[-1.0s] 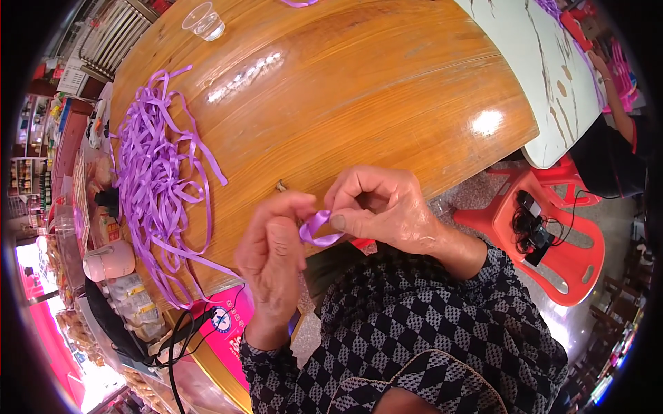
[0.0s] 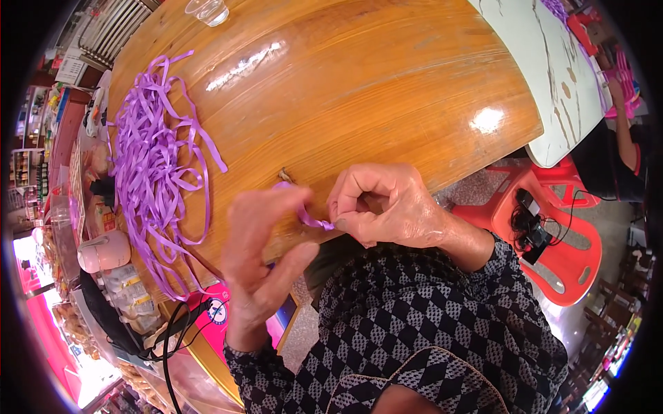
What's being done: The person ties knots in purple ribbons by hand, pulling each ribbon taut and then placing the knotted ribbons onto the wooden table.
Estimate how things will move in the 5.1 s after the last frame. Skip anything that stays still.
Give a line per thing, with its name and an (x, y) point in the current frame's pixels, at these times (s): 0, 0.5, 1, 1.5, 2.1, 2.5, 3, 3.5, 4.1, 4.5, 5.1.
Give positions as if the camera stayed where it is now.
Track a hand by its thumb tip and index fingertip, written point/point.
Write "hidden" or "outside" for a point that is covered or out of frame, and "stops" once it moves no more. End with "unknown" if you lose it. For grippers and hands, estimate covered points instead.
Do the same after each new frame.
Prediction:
purple satin ribbon: (309, 218) (319, 217) (318, 209) (312, 213) (323, 216) (324, 215) (321, 225) (321, 220) (325, 236) (328, 229) (331, 234)
left hand: (317, 240)/(299, 196) (307, 214)/(308, 211) (308, 213)/(308, 208) (303, 214)/(308, 214) (311, 222)/(312, 214) (320, 222)/(322, 218) (310, 225)/(317, 223) (315, 228)/(314, 228) (316, 235)/(317, 230) (319, 234)/(312, 222) (318, 235)/(315, 231)
right hand: (345, 221)/(352, 216) (346, 194)/(342, 185) (332, 212)/(333, 207) (327, 213)/(323, 208) (337, 210)/(337, 212) (338, 214)/(343, 210) (344, 226)/(342, 225) (338, 228)/(336, 216) (336, 227)/(332, 213) (338, 227)/(342, 222) (334, 247)/(329, 231)

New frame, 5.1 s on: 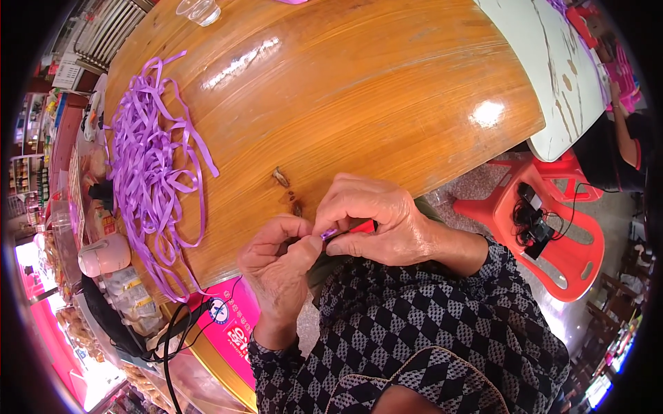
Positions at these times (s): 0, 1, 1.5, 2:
left hand: (313, 236)/(310, 232) (312, 231)/(311, 223) (322, 239)/(306, 212) (309, 248)/(298, 228)
right hand: (330, 248)/(324, 233) (330, 246)/(327, 226) (332, 247)/(327, 235) (351, 234)/(349, 232)

